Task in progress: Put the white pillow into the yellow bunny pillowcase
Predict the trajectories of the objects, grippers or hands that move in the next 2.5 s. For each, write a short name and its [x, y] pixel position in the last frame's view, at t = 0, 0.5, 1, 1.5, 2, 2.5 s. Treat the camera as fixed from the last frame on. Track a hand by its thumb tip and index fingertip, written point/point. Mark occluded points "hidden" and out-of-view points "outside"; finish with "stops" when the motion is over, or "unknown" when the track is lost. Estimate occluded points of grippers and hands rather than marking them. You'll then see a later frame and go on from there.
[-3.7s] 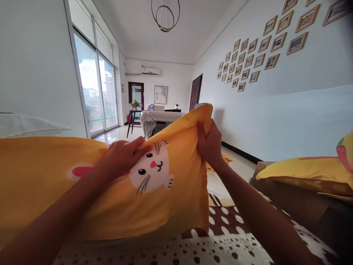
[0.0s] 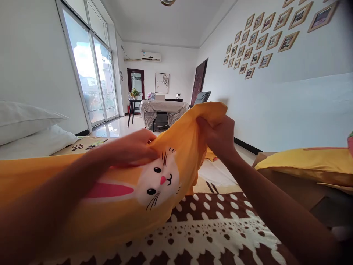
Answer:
yellow bunny pillowcase: [99, 199] [100, 186] [94, 187] [88, 184] [90, 181] [83, 185]
left hand: [158, 154]/[156, 158] [160, 127]/[157, 135] [161, 140]/[157, 142] [145, 147]/[141, 151] [147, 140]/[144, 141] [142, 143]/[142, 148]
right hand: [198, 117]/[201, 121] [213, 113]/[214, 87] [174, 135]/[172, 137] [170, 134]/[168, 134] [161, 134]/[160, 136] [165, 128]/[164, 133]

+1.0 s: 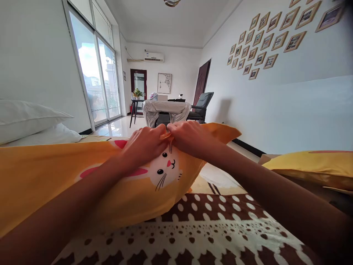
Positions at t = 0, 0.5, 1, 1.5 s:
yellow bunny pillowcase: [99, 184] [93, 181] [95, 178] [89, 182]
left hand: [164, 140]/[160, 142] [148, 146]/[144, 150] [150, 140]/[147, 141] [146, 143]/[146, 148]
right hand: [177, 135]/[175, 137] [173, 134]/[171, 135] [164, 134]/[163, 136] [169, 129]/[167, 133]

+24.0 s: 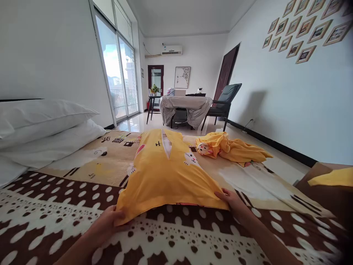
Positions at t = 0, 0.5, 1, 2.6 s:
left hand: [126, 214]/[127, 207] [148, 177]/[147, 177] unknown
right hand: [214, 192]/[212, 192] [198, 178]/[197, 179] [212, 191]/[210, 196] [174, 172]/[173, 162]

